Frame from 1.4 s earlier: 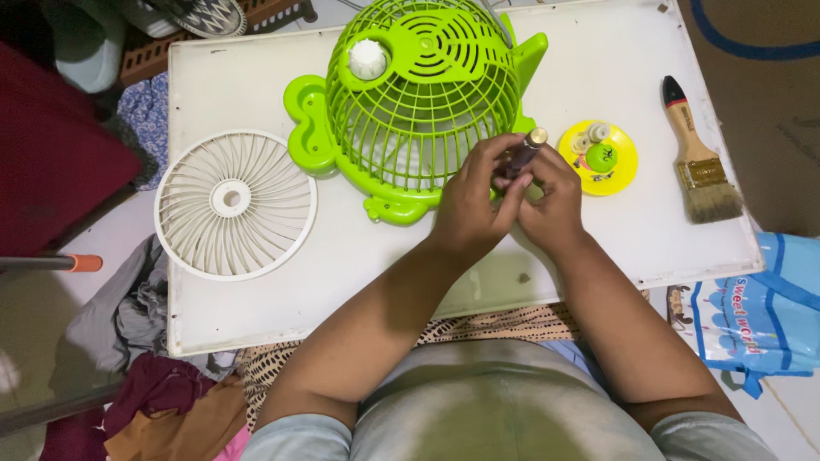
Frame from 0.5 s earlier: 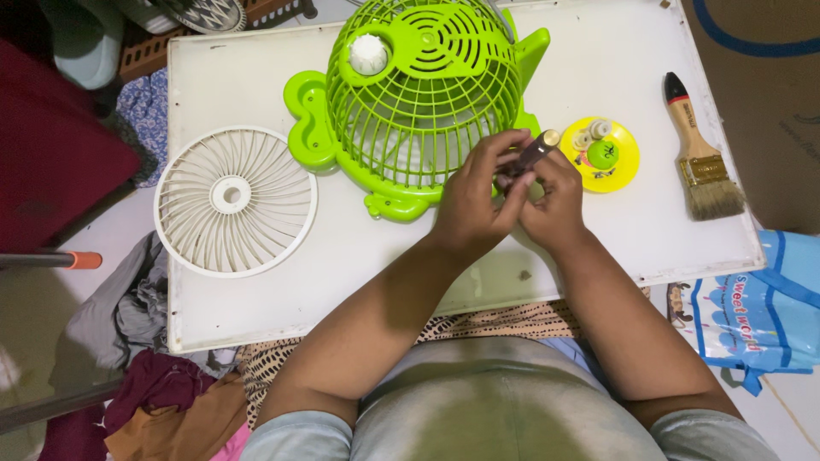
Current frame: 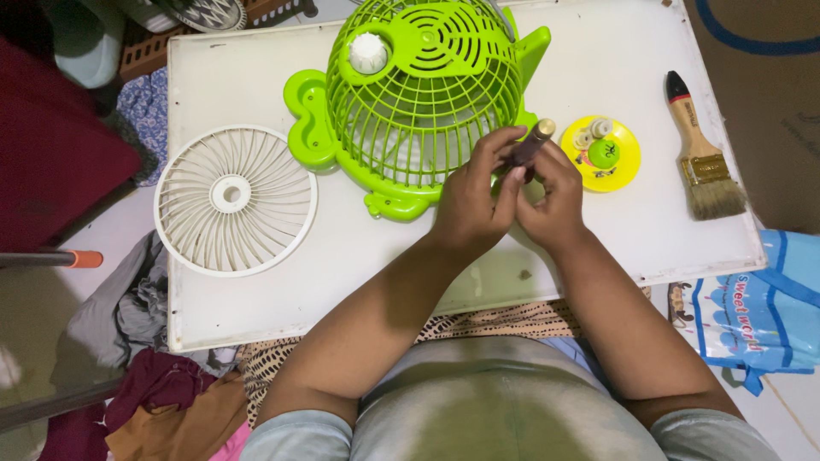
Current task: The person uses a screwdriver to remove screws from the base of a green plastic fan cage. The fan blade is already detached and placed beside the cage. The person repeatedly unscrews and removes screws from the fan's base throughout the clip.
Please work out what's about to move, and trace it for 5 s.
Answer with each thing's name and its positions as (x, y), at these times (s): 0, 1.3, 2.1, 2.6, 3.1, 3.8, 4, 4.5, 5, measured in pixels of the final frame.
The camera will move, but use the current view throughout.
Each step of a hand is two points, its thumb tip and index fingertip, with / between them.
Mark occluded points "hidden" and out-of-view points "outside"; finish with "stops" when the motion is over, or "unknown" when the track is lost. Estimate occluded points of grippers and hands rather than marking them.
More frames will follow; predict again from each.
green plastic fan cage: (422, 99) (422, 99) (433, 114) (435, 141) (426, 135) (401, 109) stops
screwdriver with clear handle and brass cap: (527, 147) (527, 151) (616, 109) (644, 98) (606, 73) (704, 8) (708, 13) (696, 19) (682, 27)
left hand: (517, 171)/(517, 130) (389, 185)/(370, 148) (423, 253)/(423, 228) (470, 304)/(471, 271) (485, 290)/(482, 260) (513, 227)/(514, 200) (573, 184)/(582, 154) (626, 140)/(637, 124) (624, 137)/(643, 116)
right hand: (513, 176)/(509, 157) (502, 176)/(510, 164) (553, 146)/(551, 146) (579, 132)/(578, 133) (558, 122)/(557, 127) (677, 31)/(669, 29) (679, 49)/(671, 53) (669, 49)/(663, 57) (662, 54)/(657, 62)

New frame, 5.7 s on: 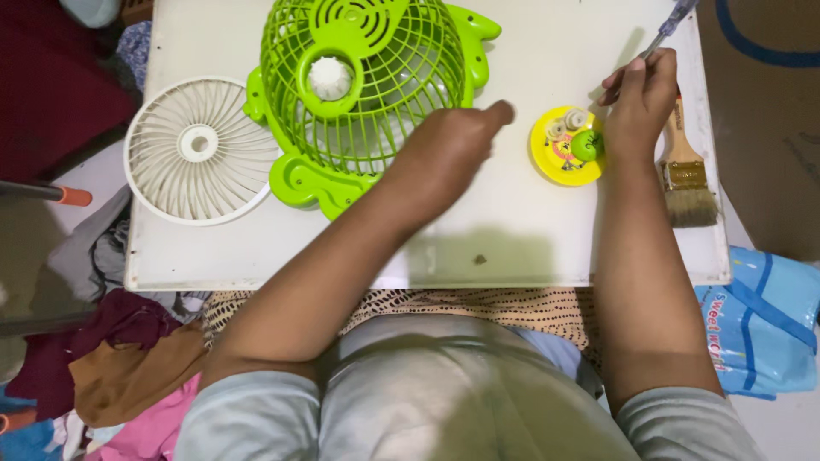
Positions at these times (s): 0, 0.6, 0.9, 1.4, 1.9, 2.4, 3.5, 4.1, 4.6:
screwdriver with clear handle and brass cap: (670, 24) (694, 29) (642, 48) (500, 122) (468, 121) (479, 94) (456, 135) (463, 141) (454, 129)
left hand: (486, 144)/(503, 122) (434, 169)/(449, 144) (431, 174)/(446, 143) (429, 174)/(445, 127) (435, 175)/(437, 121) (437, 184)/(438, 121) (457, 156)/(438, 112) (459, 162)/(432, 110) (449, 159)/(423, 103)
right hand: (640, 61)/(636, 65) (651, 56)/(646, 69) (574, 73)/(573, 72) (455, 158)/(455, 147) (444, 164)/(442, 151) (455, 154)/(457, 144) (440, 171)/(438, 143) (445, 166)/(447, 136) (450, 160)/(447, 150)

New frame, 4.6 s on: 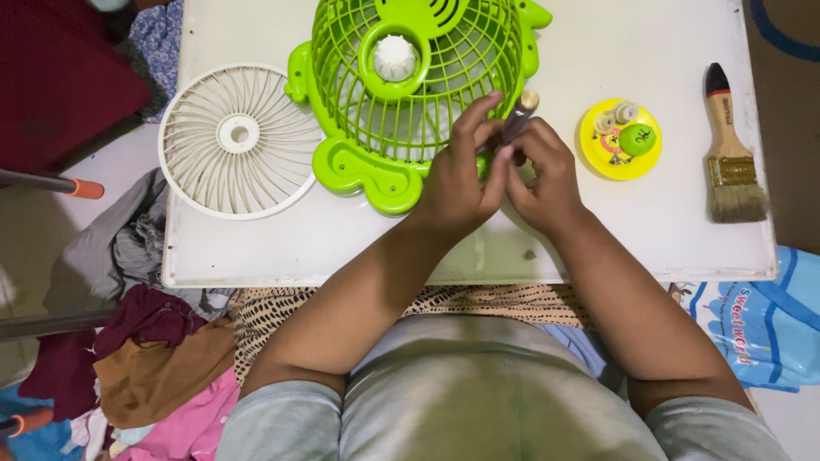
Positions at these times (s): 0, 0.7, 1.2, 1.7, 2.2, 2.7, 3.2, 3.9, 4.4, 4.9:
screwdriver with clear handle and brass cap: (515, 123) (524, 117) (526, 136) (528, 122) (527, 116) (515, 134) (511, 114) (519, 138) (529, 132) (528, 125)

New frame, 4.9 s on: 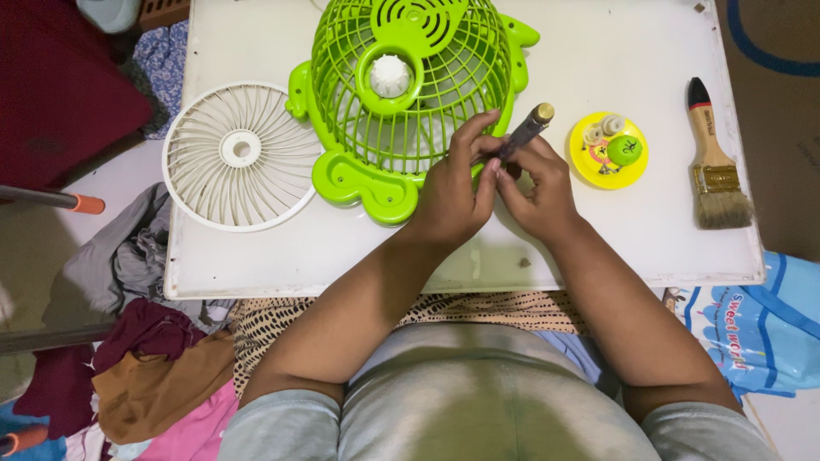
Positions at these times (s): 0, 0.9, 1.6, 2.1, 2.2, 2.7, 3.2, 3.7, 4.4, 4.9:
screwdriver with clear handle and brass cap: (519, 137) (509, 130) (510, 140) (507, 148) (507, 149) (514, 131) (518, 140) stops
right hand: (498, 171)/(493, 148) (495, 172)/(496, 161) (496, 174)/(492, 152) (498, 169)/(497, 156) (495, 170)/(497, 156) (496, 171)/(496, 158) (498, 173)/(492, 149) (523, 154)/(519, 128) (504, 158)/(523, 133) (508, 161)/(506, 148)

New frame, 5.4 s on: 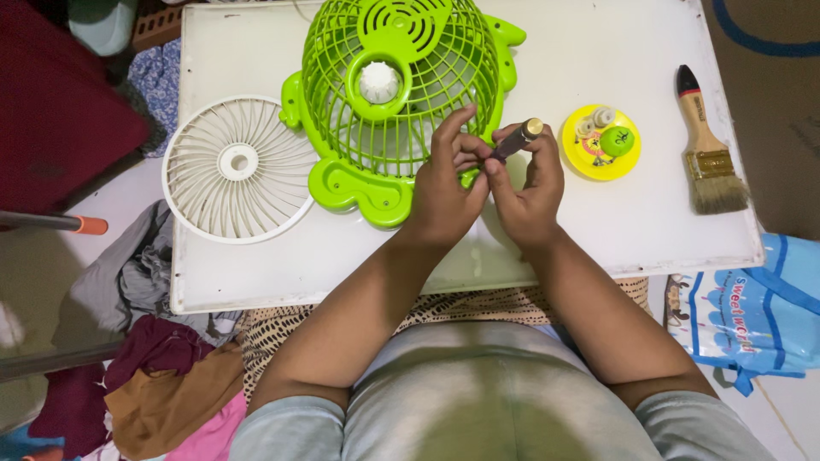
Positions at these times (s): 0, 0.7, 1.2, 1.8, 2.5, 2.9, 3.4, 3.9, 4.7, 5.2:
left hand: (494, 168)/(467, 108) (493, 167)/(477, 111) (495, 170)/(479, 111) (494, 172)/(482, 113) (488, 172)/(486, 115) (496, 173)/(478, 110) (496, 174)/(485, 115) (491, 167)/(484, 114) (487, 170)/(490, 115) (381, 192)/(346, 127)

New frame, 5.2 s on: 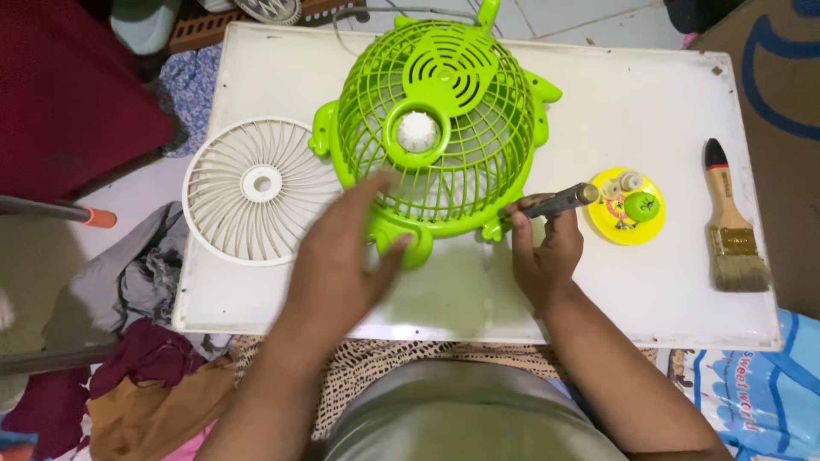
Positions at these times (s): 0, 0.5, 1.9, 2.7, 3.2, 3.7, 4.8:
green plastic fan cage: (433, 131) (435, 140) (411, 140) stops
screwdriver with clear handle and brass cap: (551, 205) (572, 175) (727, 197) (726, 199) (735, 205) (778, 234) (705, 241)
small metal screw: hidden hidden hidden hidden hidden (623, 229) (591, 203)
left hand: (409, 239)/(385, 174) (380, 276)/(344, 205) (584, 290)/(605, 258) (624, 213)/(638, 198) (636, 208)/(650, 189) (608, 226)/(611, 217) (554, 199)/(560, 198)
right hand: (520, 212)/(528, 204) (538, 199)/(550, 191) (688, 196)/(711, 186) (686, 204)/(711, 190) (692, 206)/(716, 193) (755, 227)/(774, 217) (678, 230)/(697, 228)

